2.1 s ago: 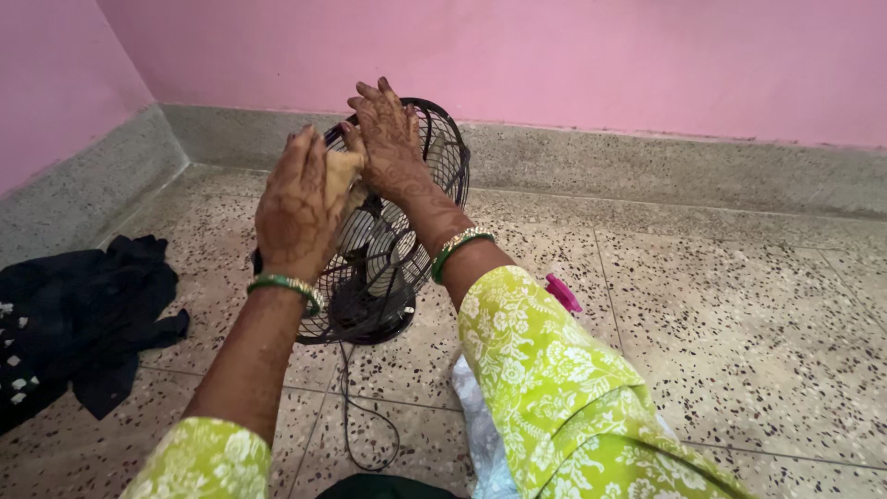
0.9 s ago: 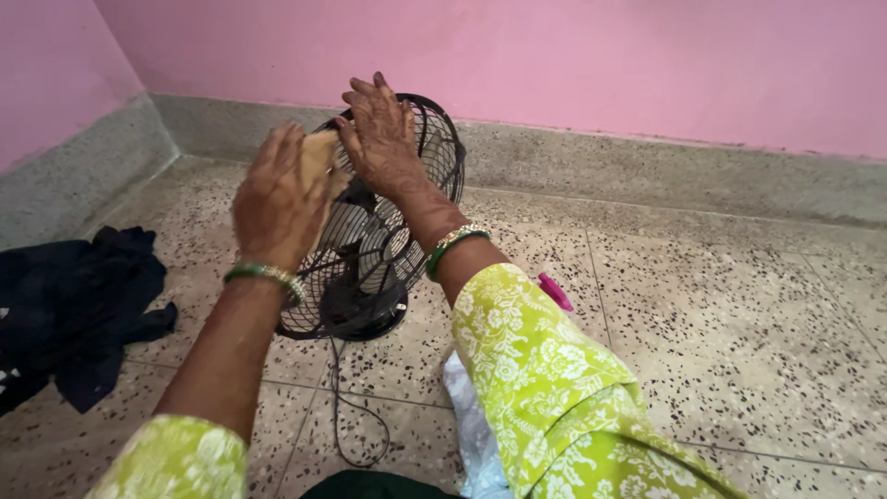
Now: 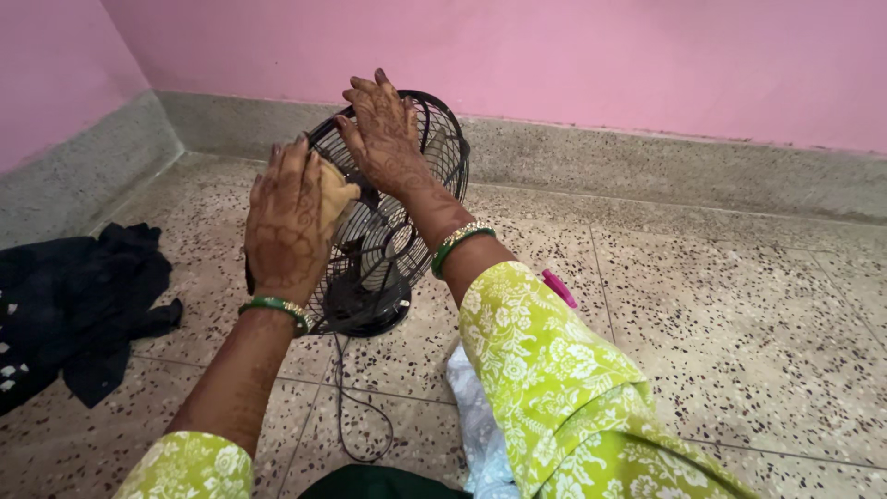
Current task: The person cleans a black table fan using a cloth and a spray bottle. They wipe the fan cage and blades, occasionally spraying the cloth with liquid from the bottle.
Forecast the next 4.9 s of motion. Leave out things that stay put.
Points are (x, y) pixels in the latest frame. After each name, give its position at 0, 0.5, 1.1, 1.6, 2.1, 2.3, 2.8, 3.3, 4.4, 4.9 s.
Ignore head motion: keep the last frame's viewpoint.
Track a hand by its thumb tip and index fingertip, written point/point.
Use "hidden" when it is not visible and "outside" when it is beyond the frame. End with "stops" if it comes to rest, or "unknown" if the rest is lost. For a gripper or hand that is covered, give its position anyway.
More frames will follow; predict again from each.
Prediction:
tan cleaning cloth: (333, 194) (346, 124) (375, 158) (389, 143) (399, 157) (383, 148) (393, 149) (389, 163) (386, 165) (365, 144)
left hand: (348, 206)/(316, 151) (349, 125)/(339, 79) (340, 170)/(318, 114) (362, 178)/(324, 116) (363, 180)/(323, 121) (363, 180)/(320, 119) (365, 182)/(321, 116) (365, 182)/(325, 117) (363, 172)/(323, 113) (355, 169)/(319, 110)
right hand: (341, 122)/(347, 91) (370, 106)/(339, 103) (383, 119)/(383, 102) (397, 126)/(387, 91) (383, 127)/(371, 120) (337, 157)/(353, 148) (380, 155)/(364, 138) (372, 119)/(370, 106) (375, 141)/(370, 121) (338, 149)/(337, 124)

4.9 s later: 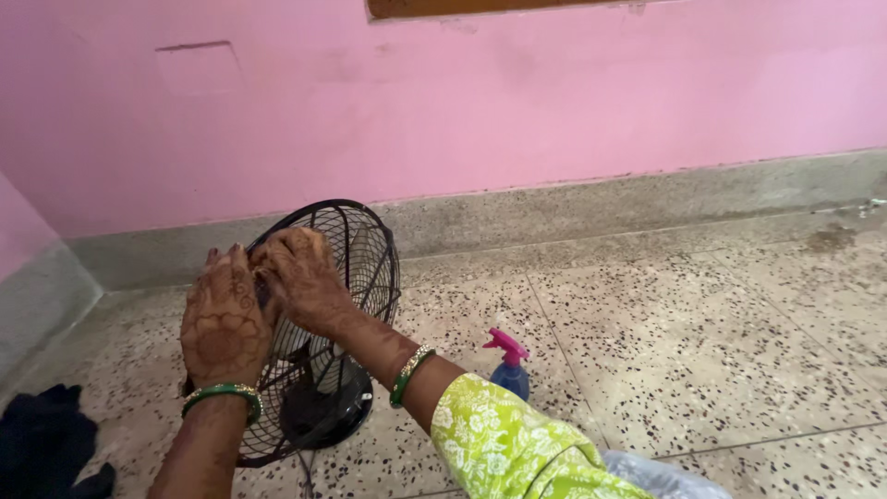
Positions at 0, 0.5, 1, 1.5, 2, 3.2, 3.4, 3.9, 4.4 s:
tan cleaning cloth: (288, 263) (289, 263) (291, 261) (302, 251) (309, 249) (293, 254) (279, 261) (266, 275) (318, 261)
left hand: (282, 291)/(236, 245) (278, 295)/(232, 248) (284, 299)/(232, 250) (282, 298)/(232, 251) (279, 298)/(227, 253) (276, 298)/(227, 250) (274, 298)/(227, 251) (261, 304)/(225, 250) (262, 307)/(219, 255)
right hand: (262, 274)/(256, 252) (260, 269)/(258, 255) (262, 298)/(261, 246) (275, 249)/(273, 241) (287, 239)/(281, 224) (277, 255)/(273, 237) (256, 302)/(248, 251) (262, 278)/(252, 261) (308, 221)/(301, 211)

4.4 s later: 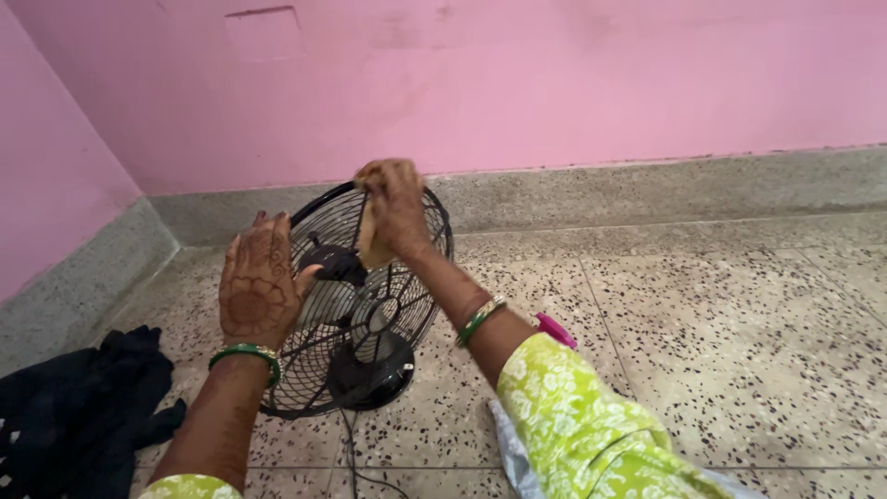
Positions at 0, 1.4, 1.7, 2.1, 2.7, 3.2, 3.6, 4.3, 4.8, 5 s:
black table fan: (355, 299) (341, 312) (346, 307) (350, 308) (364, 312) (366, 304) (370, 305) (364, 296) stops
tan cleaning cloth: (373, 226) (350, 293) (373, 267) (368, 266) (334, 295) (335, 295) (357, 243) (347, 252) (345, 279) (340, 315)
left hand: (319, 266)/(282, 213) (232, 218)/(193, 231) (309, 234)/(249, 234) (323, 210)/(254, 228) (311, 210)/(277, 206) (317, 198)/(312, 183) (327, 224)/(317, 185) (344, 226)/(328, 185) (355, 243)/(339, 194) (357, 246)/(338, 195)
right hand: (365, 185)/(359, 175) (337, 237)/(337, 222) (353, 209)/(351, 207) (355, 210)/(357, 218) (333, 242)/(341, 247) (330, 234)/(331, 228) (368, 193)/(364, 182) (353, 218)/(346, 191) (354, 240)/(357, 212) (354, 280)/(352, 249)

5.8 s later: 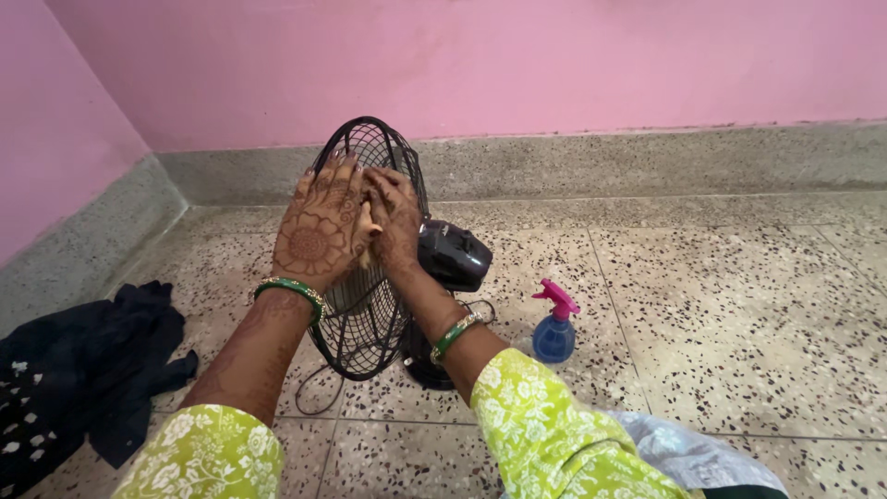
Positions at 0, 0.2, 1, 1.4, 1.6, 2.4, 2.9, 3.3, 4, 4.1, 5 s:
tan cleaning cloth: (366, 233) (381, 246) (371, 251) (388, 258) (369, 252) (392, 262) (405, 259) stops
left hand: (373, 224)/(357, 168) (379, 224)/(358, 166) (380, 222)/(357, 164) (376, 224)/(358, 165) (374, 223)/(358, 165) (372, 225)/(356, 167) (372, 223)/(356, 168) (381, 234)/(362, 174) (380, 222)/(374, 171) (378, 217)/(370, 172) (375, 230)/(370, 190)
right hand: (372, 193)/(367, 176) (390, 209)/(388, 195) (377, 206)/(374, 199) (395, 225)/(395, 214) (371, 206)/(371, 190) (393, 229)/(394, 216) (405, 258)/(417, 212) (415, 244)/(421, 218) (412, 235)/(411, 215) (410, 239)/(414, 218) (410, 248)/(413, 215)

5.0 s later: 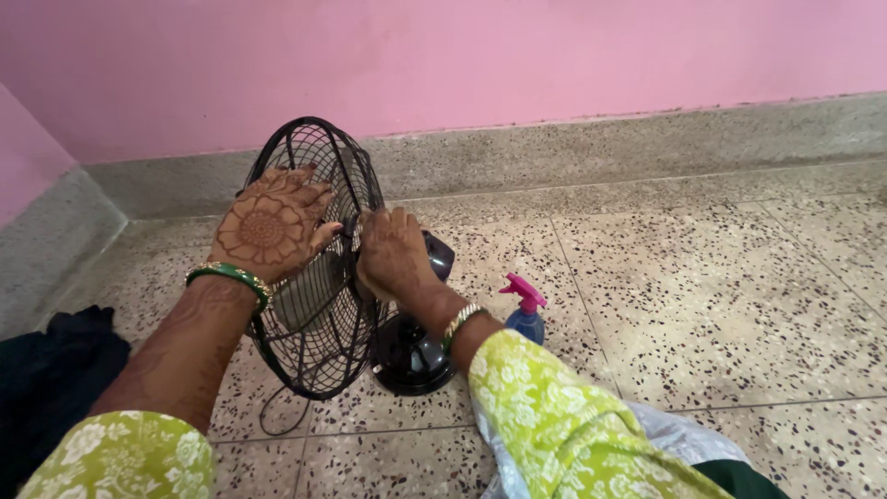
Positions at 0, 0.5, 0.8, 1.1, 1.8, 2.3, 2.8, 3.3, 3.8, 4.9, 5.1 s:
right hand: (371, 248)/(372, 215) (369, 254)/(370, 220) (370, 243)/(379, 233) (372, 257)/(374, 233) (358, 249)/(371, 232) (365, 251)/(369, 233) (373, 259)/(369, 235) (366, 259)/(361, 234) (372, 257)/(368, 231) (371, 256)/(363, 226) (369, 256)/(366, 236)

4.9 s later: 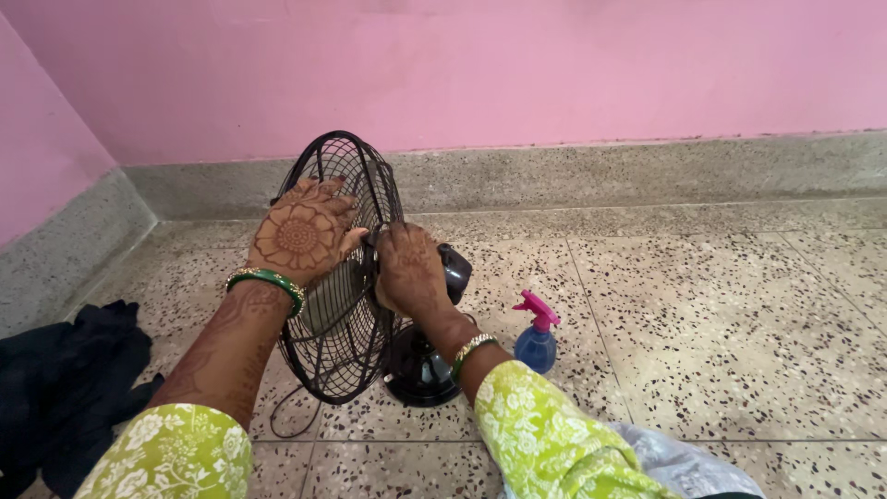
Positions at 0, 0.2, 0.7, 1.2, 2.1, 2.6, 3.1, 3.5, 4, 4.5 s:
right hand: (390, 267)/(384, 237) (388, 267)/(386, 247) (385, 251)/(388, 238) (384, 268)/(387, 250) (385, 270)/(383, 247) (385, 273)/(380, 252) (383, 257)/(379, 244) (386, 257)/(384, 245) (388, 248)/(387, 241) (395, 254)/(385, 249)

